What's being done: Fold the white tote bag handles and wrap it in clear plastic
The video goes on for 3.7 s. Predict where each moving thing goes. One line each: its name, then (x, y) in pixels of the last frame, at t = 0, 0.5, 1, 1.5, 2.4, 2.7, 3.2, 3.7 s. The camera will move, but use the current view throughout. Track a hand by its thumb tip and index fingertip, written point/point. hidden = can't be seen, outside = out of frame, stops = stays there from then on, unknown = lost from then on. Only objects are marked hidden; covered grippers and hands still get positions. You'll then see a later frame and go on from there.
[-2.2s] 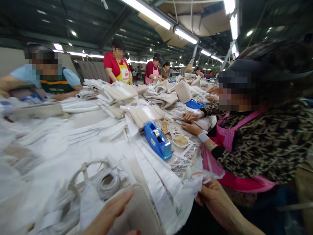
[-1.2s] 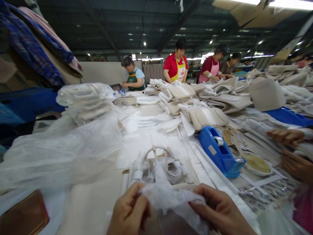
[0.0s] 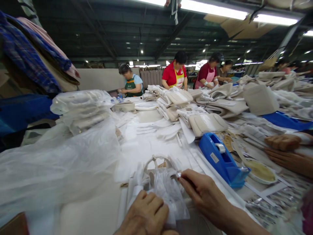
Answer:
off-white tote bag with wrapped handles: (159, 214) (168, 190) (168, 182) (169, 185) (174, 187) (173, 184) (173, 187) (173, 190)
small clear plastic bag with recycling mark: (169, 195) (163, 189) (163, 189) (163, 189) hidden hidden hidden hidden
left hand: outside/(166, 218) (162, 157)/(166, 156) (165, 160)/(170, 160) (167, 164)/(172, 163) (167, 165)/(168, 164) stops
right hand: (180, 178)/(182, 186) (175, 158)/(171, 158) (169, 160)/(172, 164) (170, 166)/(169, 165) (176, 159)/(170, 159) (176, 164)/(170, 165) (169, 165)/(168, 165) (169, 168)/(174, 169)

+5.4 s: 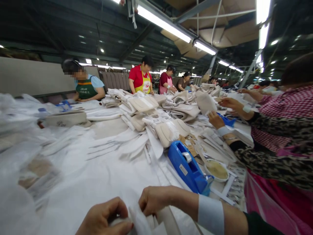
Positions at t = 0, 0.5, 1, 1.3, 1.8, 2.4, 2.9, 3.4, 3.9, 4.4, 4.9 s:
off-white tote bag with wrapped handles: (144, 228) outside outside stops
large translucent plastic wrapping bag: (103, 183) (103, 183) (103, 183) (103, 183) (101, 187) (99, 183) (98, 187) (95, 189) (93, 195) (90, 199) (88, 200)
right hand: (146, 218)/(140, 224) (178, 176)/(175, 181) (205, 161)/(200, 160) (132, 199)/(128, 193) (126, 218)/(114, 203) (127, 187)/(121, 190) (122, 190)/(123, 191) (113, 186)/(124, 187) (132, 186)/(131, 192) (158, 175)/(157, 170) (148, 175)/(154, 176)

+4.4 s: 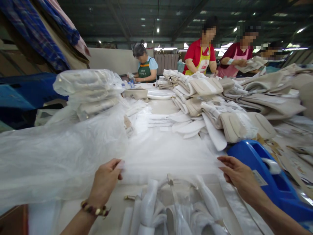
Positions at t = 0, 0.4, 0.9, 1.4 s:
large translucent plastic wrapping bag: (169, 155) (169, 156) (171, 161) (172, 177)
left hand: (122, 163)/(125, 166) (131, 161)/(127, 163) (126, 176)/(129, 188) (121, 210)/(129, 192)
right hand: (219, 165)/(217, 160) (210, 161)/(216, 164) (218, 174)/(217, 195) (222, 200)/(214, 204)

